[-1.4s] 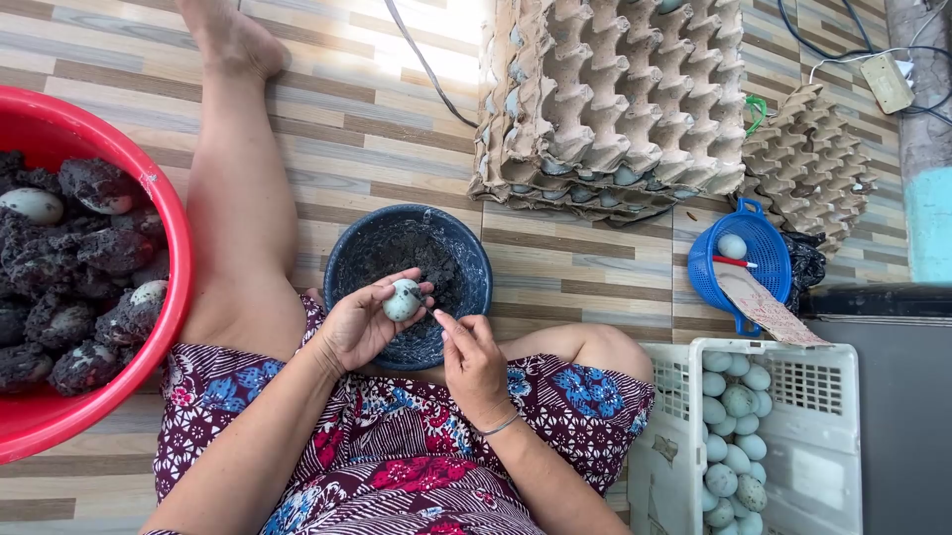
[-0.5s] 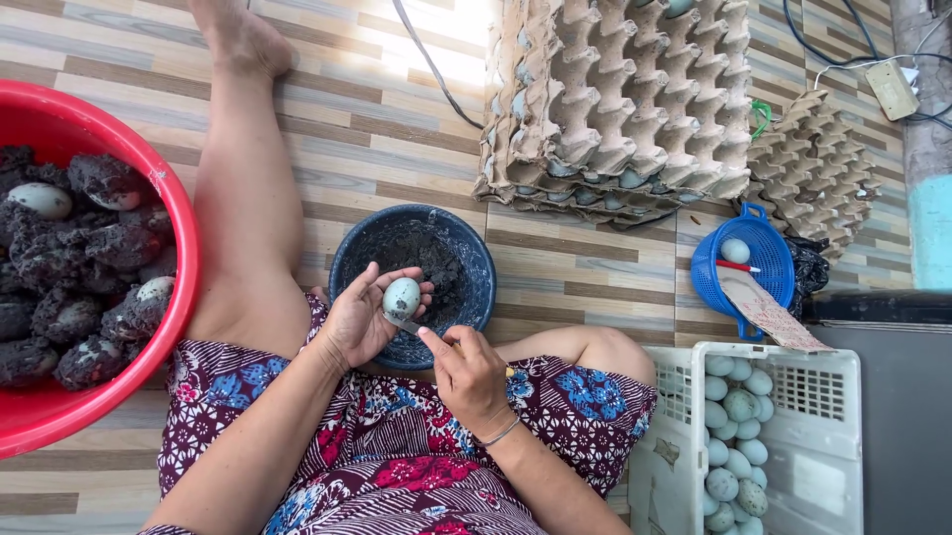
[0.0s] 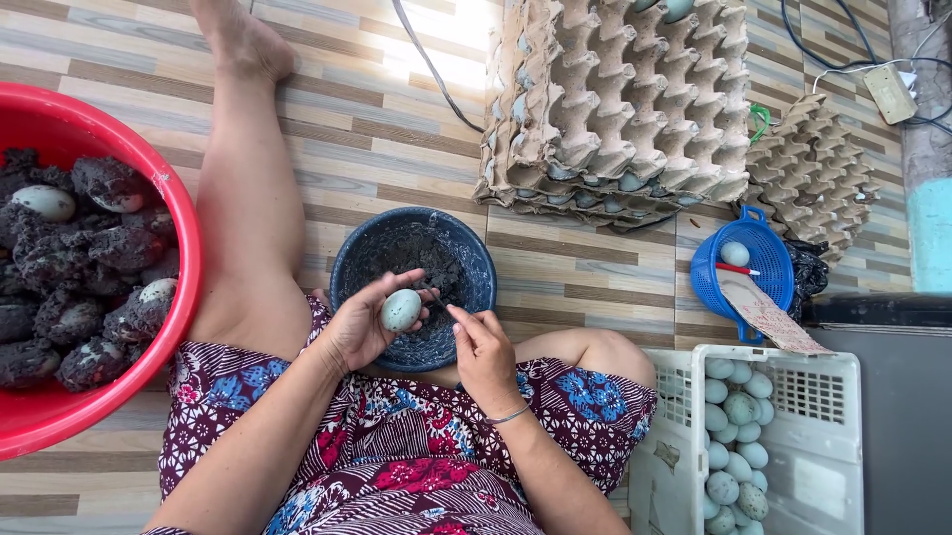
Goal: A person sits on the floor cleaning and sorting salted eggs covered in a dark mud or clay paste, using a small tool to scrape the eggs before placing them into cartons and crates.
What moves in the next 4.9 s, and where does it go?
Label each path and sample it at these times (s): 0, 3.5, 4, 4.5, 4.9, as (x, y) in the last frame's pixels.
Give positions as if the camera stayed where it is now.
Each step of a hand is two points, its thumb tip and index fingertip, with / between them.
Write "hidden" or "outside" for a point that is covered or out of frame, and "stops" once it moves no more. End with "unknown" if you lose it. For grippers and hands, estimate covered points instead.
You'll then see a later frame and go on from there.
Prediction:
small knife with yellow handle: (442, 305) (723, 532) (719, 525) (692, 346) (411, 281)
pale blue salted egg: (400, 309) (706, 527) hidden hidden hidden
mud-speckled salted egg: (110, 184) hidden (434, 258) (415, 253) (401, 258)
right hand: (459, 326)/(445, 307) (695, 528)/outside (694, 514)/(700, 532) (675, 372)/(688, 355) (442, 303)/(420, 282)

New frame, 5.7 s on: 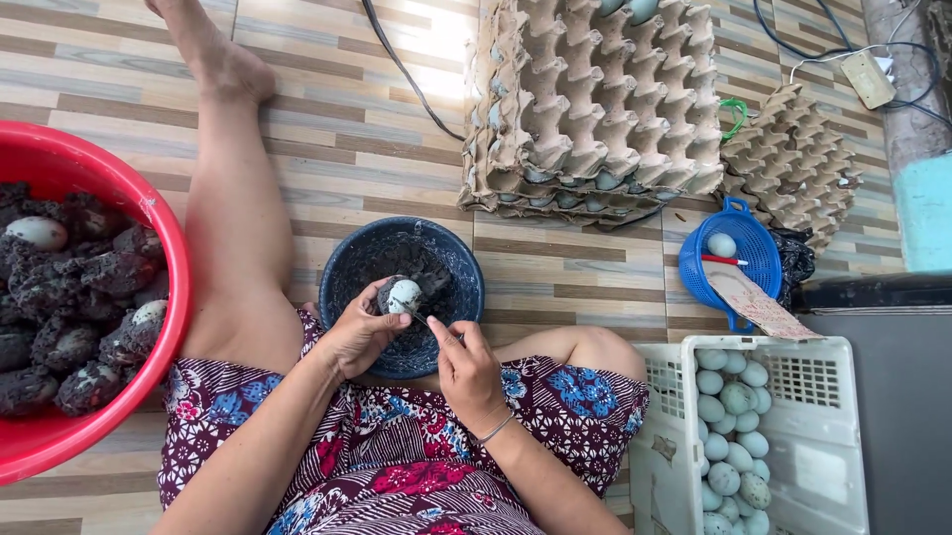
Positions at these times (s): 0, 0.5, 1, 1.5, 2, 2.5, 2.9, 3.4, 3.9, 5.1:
left hand: (413, 320)/(403, 281) (408, 327)/(405, 283) (413, 335)/(394, 285) (400, 307)/(404, 294) (392, 295)/(404, 275) (382, 294)/(402, 283) (381, 289)/(400, 275) (385, 294)/(406, 274) (406, 328)/(404, 278) (377, 290)/(400, 294)
right hand: (448, 340)/(428, 313) (451, 341)/(434, 313) (448, 338)/(435, 311) (453, 335)/(441, 309) (447, 340)/(433, 310) (441, 343)/(430, 314) (429, 352)/(414, 325) (441, 343)/(430, 315) stops

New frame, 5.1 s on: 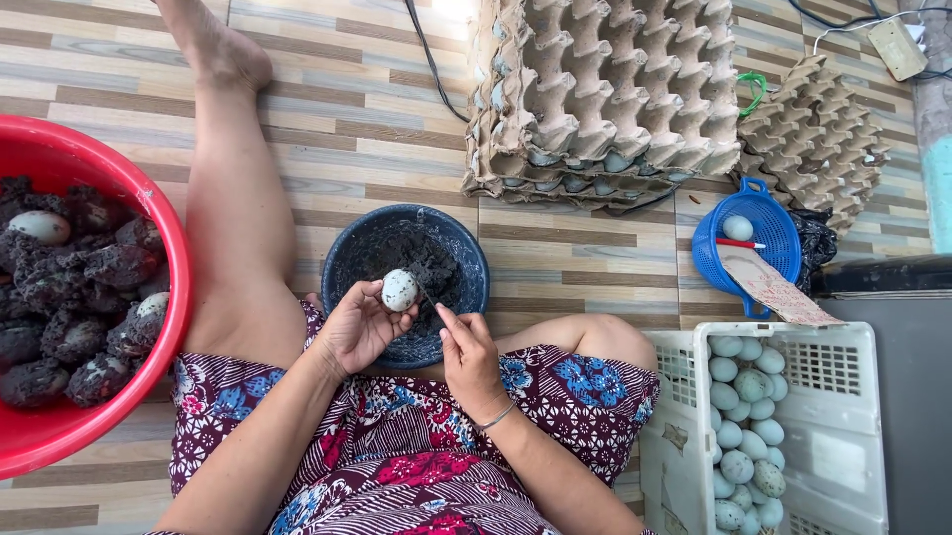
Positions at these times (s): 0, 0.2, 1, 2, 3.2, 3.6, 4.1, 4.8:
small knife with yellow handle: (430, 300) (413, 313) (428, 309) (429, 311) (425, 313) (450, 300) (432, 315) (424, 328)
mud-speckled salted egg: (399, 290) (400, 289) (397, 295) (417, 343) (416, 347) (409, 316) (406, 304) (407, 299)
left hand: (379, 279)/(402, 283) (376, 280)/(403, 284) (374, 287)/(402, 265) (404, 327)/(428, 293) (408, 341)/(409, 288) (400, 309)/(408, 272) (390, 296)/(413, 273) (388, 292)/(408, 270)
right hand: (444, 330)/(434, 304) (434, 340)/(420, 314) (443, 336)/(431, 310) (447, 314)/(438, 290) (450, 327)/(444, 323) (468, 319)/(462, 312) (463, 338)/(448, 326) (451, 348)/(436, 336)

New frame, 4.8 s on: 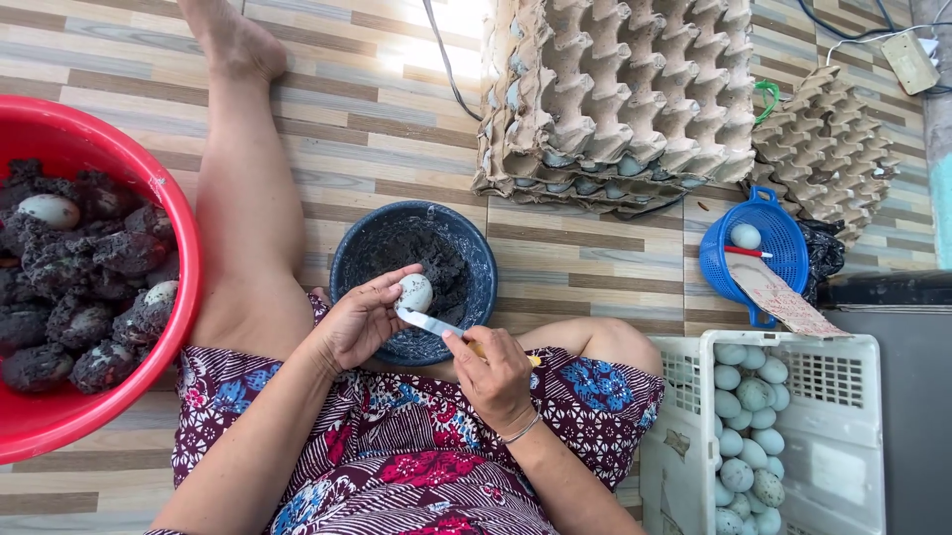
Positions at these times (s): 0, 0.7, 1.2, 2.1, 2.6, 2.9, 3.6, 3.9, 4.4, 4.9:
right hand: (458, 344)/(443, 333) (458, 343)/(441, 332) (469, 338)/(455, 325) (461, 337)/(448, 326) (456, 345)/(442, 336) (468, 332)/(454, 320) (468, 331)/(454, 320) (465, 338)/(453, 329) (470, 331)/(457, 319) (455, 345)/(444, 335)

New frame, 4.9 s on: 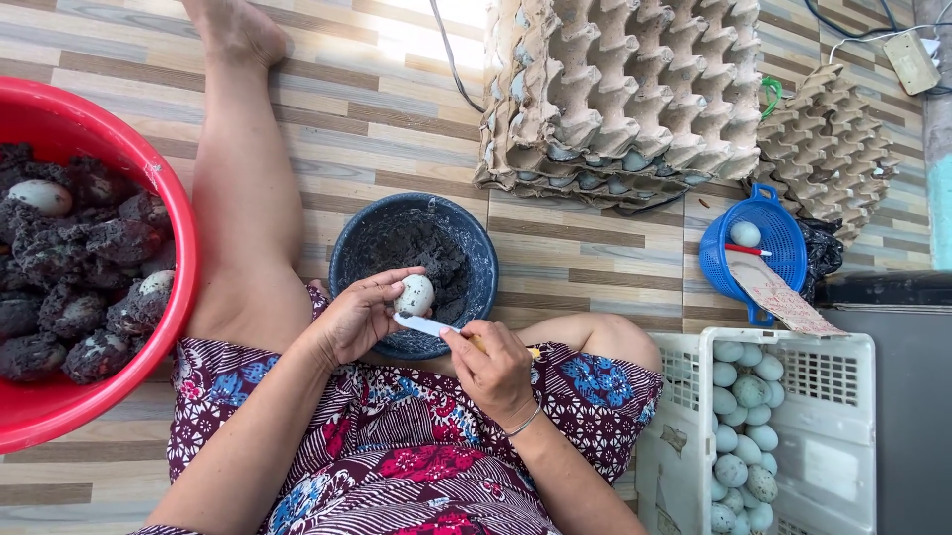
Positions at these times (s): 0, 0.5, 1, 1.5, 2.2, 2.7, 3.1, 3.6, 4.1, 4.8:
small knife with yellow handle: (428, 325) (449, 307) (438, 308) (427, 328) (427, 325) (454, 297) (439, 316) (428, 328) (450, 298) (450, 298)
right hand: (455, 339)/(444, 330) (471, 325)/(460, 314) (467, 326)/(453, 317) (452, 340)/(444, 331) (455, 338)/(444, 328) (472, 320)/(462, 308) (463, 330)/(451, 317) (457, 337)/(447, 327) (471, 320)/(465, 307) (471, 321)/(464, 309)

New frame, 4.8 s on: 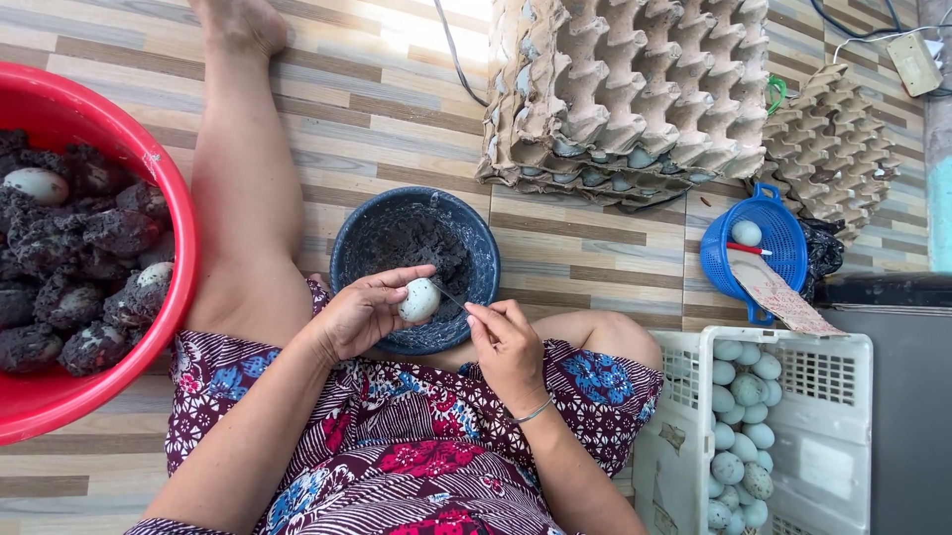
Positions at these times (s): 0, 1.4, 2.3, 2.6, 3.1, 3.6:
small knife with yellow handle: (451, 296) (448, 304) (455, 295) (436, 314) (454, 290) (458, 316)
mud-speckled salted egg: (418, 299) (417, 298) (420, 300) (420, 298) (422, 318) (423, 336)
left hand: (402, 291)/(428, 268) (405, 289)/(427, 267) (414, 318)/(430, 269) (426, 329)/(431, 273) (420, 353)/(432, 274) (420, 370)/(433, 284)
right hand: (472, 319)/(465, 306) (470, 320)/(462, 308) (475, 316)/(469, 306) (461, 330)/(453, 317) (473, 312)/(467, 305) (476, 328)/(475, 332)

